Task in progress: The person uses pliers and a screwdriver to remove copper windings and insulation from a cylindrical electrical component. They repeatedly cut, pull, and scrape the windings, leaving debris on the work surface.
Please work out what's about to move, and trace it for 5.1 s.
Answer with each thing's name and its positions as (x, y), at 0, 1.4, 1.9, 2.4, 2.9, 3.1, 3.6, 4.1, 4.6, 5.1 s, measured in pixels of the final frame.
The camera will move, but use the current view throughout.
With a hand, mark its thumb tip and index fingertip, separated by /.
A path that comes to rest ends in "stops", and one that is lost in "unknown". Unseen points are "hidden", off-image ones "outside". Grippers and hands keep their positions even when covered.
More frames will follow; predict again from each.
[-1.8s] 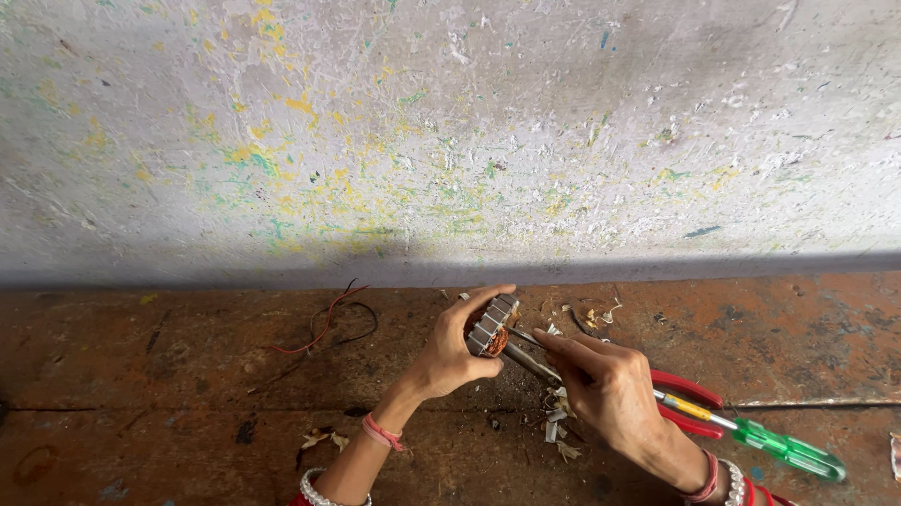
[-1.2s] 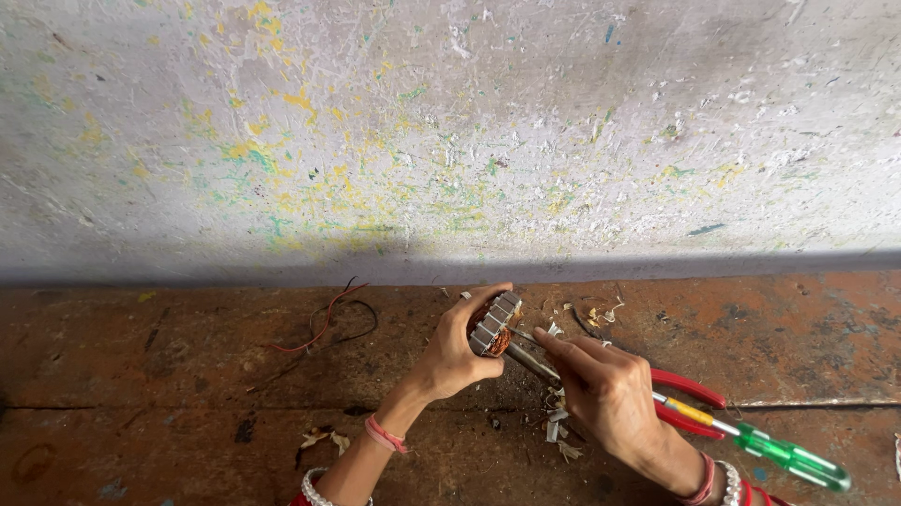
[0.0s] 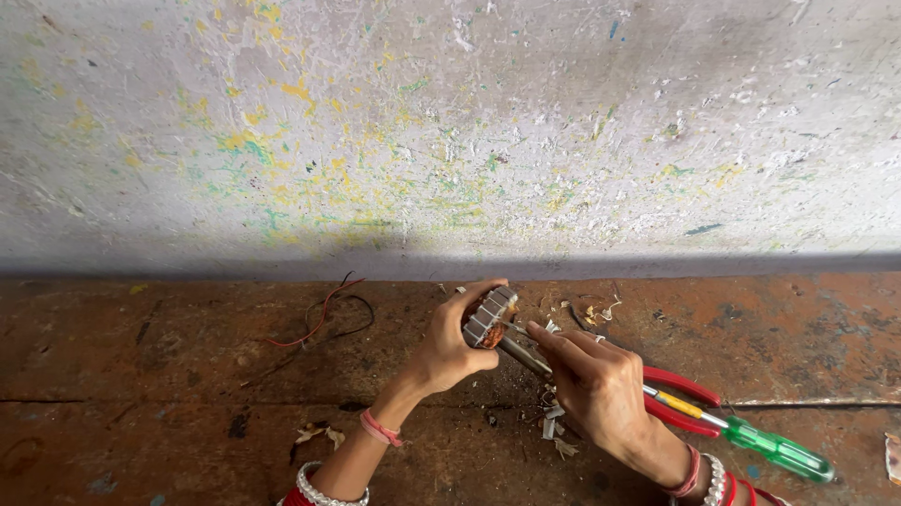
motor stator with copper windings and shaft: (490, 319) (488, 328) (461, 300) (470, 310) (469, 306) (472, 309) (482, 304) (519, 335) stops
long green-handled screwdriver: (679, 405) (752, 409) stops
left hand: (492, 362)/(503, 286) (495, 362)/(494, 298) (489, 327)/(457, 268) (499, 324)/(464, 295) (495, 324)/(457, 284) (491, 316)/(453, 270) (492, 321)/(484, 288) (528, 358)/(513, 305) (526, 354)/(518, 307) (526, 350)/(514, 301)
right hand: (556, 358)/(532, 322) (615, 332)/(609, 305) (627, 390)/(610, 346) (651, 422)/(630, 358) (646, 396)/(644, 358) (644, 426)/(633, 360) (567, 352)/(565, 306) (534, 366)/(528, 307) (530, 354)/(525, 299) (531, 344)/(520, 299)

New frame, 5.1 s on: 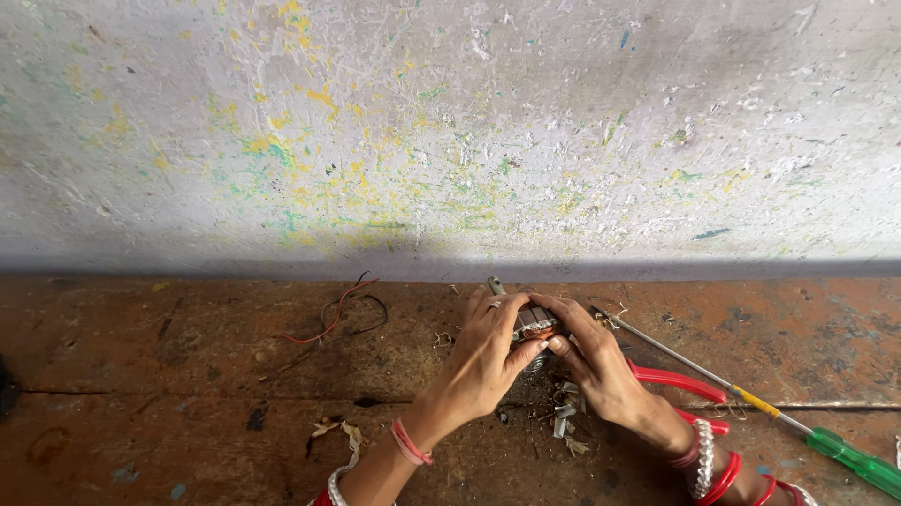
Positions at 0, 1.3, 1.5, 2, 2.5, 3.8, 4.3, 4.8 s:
motor stator with copper windings and shaft: (534, 325) (516, 326) (513, 328) (520, 330) (501, 339) (508, 336) (511, 337) (526, 338)
red-handled cutting pliers: (655, 388) (646, 387) (646, 375) (646, 304) (632, 311) (610, 340) (613, 346) (622, 360)
left hand: (542, 346)/(529, 298) (534, 343)/(508, 293) (524, 337)/(512, 293) (522, 357)/(491, 331) (494, 360)/(483, 333) (517, 330)/(516, 301) (533, 363)/(522, 304) (544, 377)/(539, 313)
right hand: (546, 340)/(536, 296) (666, 423)/(643, 357) (663, 399)/(642, 357) (635, 310)/(603, 292) (620, 321)/(599, 318) (628, 365)/(594, 304) (621, 367)/(596, 306) (636, 366)/(627, 331)

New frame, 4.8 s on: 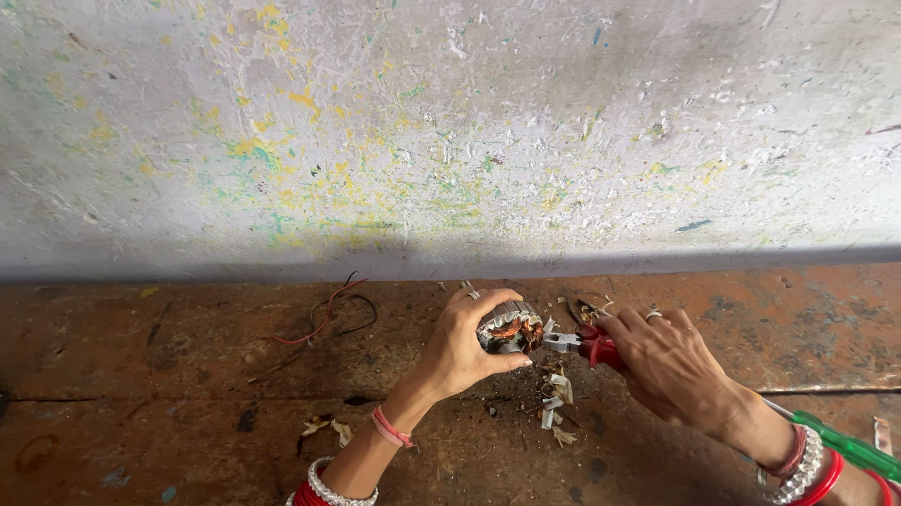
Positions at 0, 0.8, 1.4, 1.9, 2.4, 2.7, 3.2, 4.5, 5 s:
red-handled cutting pliers: (600, 347) (597, 348) (601, 356) (598, 363) (596, 345) (593, 343) (591, 337) (604, 410) (607, 408)
left hand: (527, 366)/(520, 304) (524, 363)/(515, 299) (530, 363)/(518, 308) (517, 353)/(520, 322) (506, 328)/(506, 300) (505, 324)/(505, 299) (505, 323)/(503, 296) (497, 315)/(532, 311) (531, 345)/(533, 325)
right hand: (617, 355)/(608, 321) (619, 348)/(604, 318) (612, 360)/(605, 351) (617, 360)/(594, 361) (604, 342)/(596, 339) (604, 347)/(588, 318) (597, 341)/(603, 316) (609, 423)/(596, 385) (557, 323)/(543, 314)

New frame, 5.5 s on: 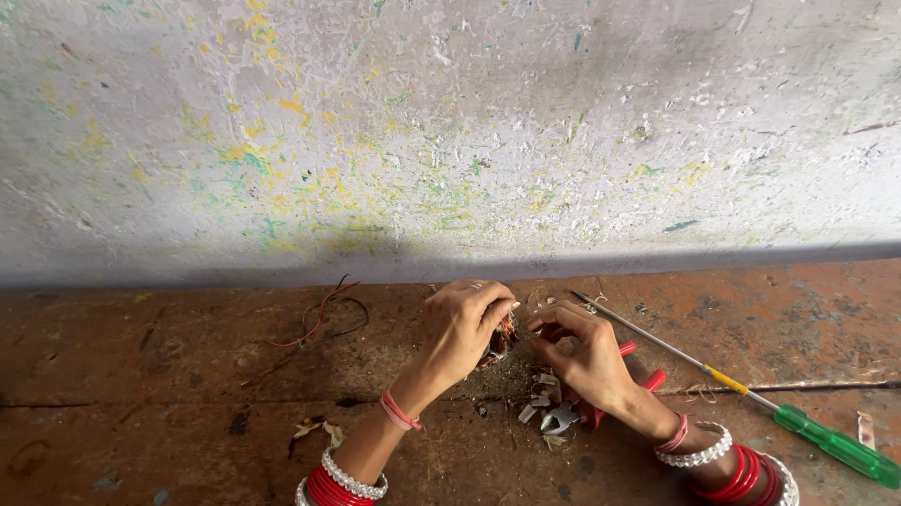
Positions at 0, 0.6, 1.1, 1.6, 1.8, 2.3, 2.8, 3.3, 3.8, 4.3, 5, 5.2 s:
red-handled cutting pliers: (597, 402) (597, 402) (597, 402) (597, 402) (597, 402) (597, 402) (597, 402) (597, 402) (597, 402) (597, 402) (589, 391) (594, 362)
left hand: (513, 306)/(507, 306) (515, 311)/(513, 307) (499, 304)/(506, 297) (502, 308)/(509, 301) (504, 308)/(509, 300) (501, 307)/(510, 298) (500, 305)/(506, 295) (501, 308)/(510, 295) (507, 313)/(513, 300) (513, 317)/(517, 305) (510, 345)/(522, 304) (509, 339)/(518, 305)
right hand: (534, 348)/(530, 325) (526, 357)/(527, 347) (538, 342)/(533, 332) (529, 331)/(525, 320) (537, 332)/(532, 321) (526, 338)/(524, 330) (526, 333)/(525, 318) (525, 328)/(528, 326) (529, 334)/(524, 340) (578, 381)/(557, 327) (608, 381)/(602, 363) (614, 364)/(593, 331)

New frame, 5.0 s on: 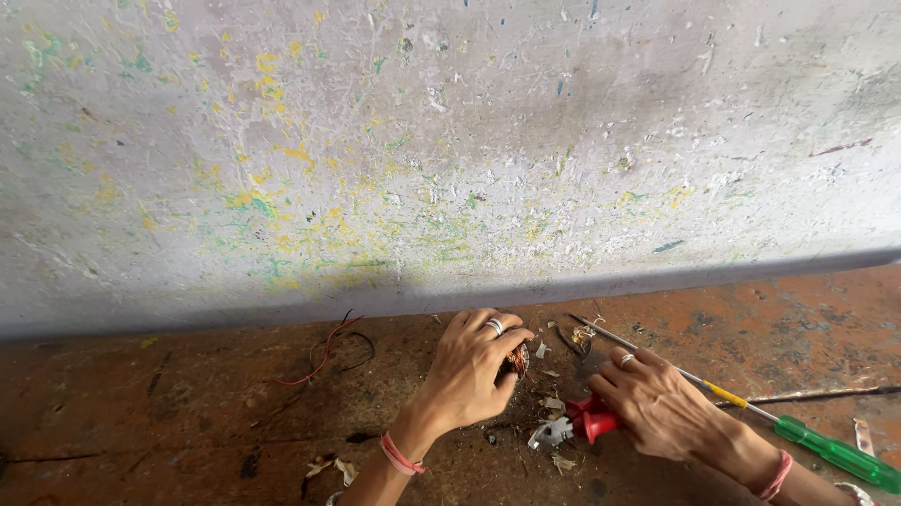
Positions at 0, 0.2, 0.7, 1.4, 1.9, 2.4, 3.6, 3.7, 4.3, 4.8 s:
red-handled cutting pliers: (594, 417) (597, 389) (589, 355) (576, 356) (574, 358) (574, 361) (582, 356) stops
left hand: (514, 375)/(524, 334) (513, 369)/(520, 335) (525, 376)/(511, 320) (522, 375)/(511, 323) (525, 376)/(513, 331) (525, 372)/(515, 329) (531, 382)/(522, 337) stops
right hand: (613, 407)/(606, 389) (617, 390)/(594, 358) (610, 376)/(604, 328) (590, 375)/(600, 325) (606, 365)/(594, 329) (601, 378)/(569, 365) (604, 360)/(586, 352) (595, 360)/(588, 348) (589, 359)/(583, 329) (597, 360)/(587, 341)

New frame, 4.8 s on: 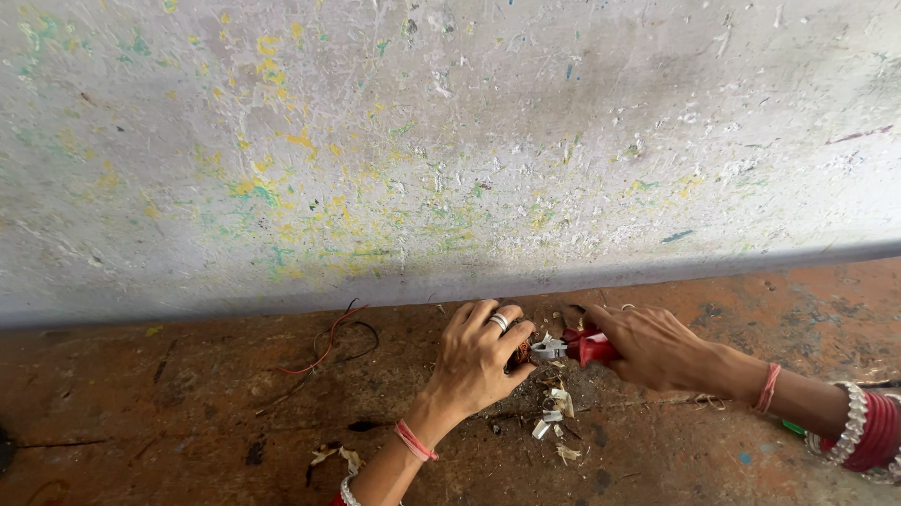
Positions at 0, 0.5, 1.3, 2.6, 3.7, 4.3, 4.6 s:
red-handled cutting pliers: (588, 347) (589, 348) (610, 395) stops
left hand: (535, 369)/(527, 326) (535, 371)/(527, 328) (543, 368)/(521, 324) (516, 332)/(516, 314) stops
right hand: (602, 351)/(592, 332) (613, 348)/(595, 352) (684, 263)/(712, 213) (527, 364)/(529, 343) (533, 362)/(535, 353) (536, 359)/(532, 352) (527, 353)/(533, 353)

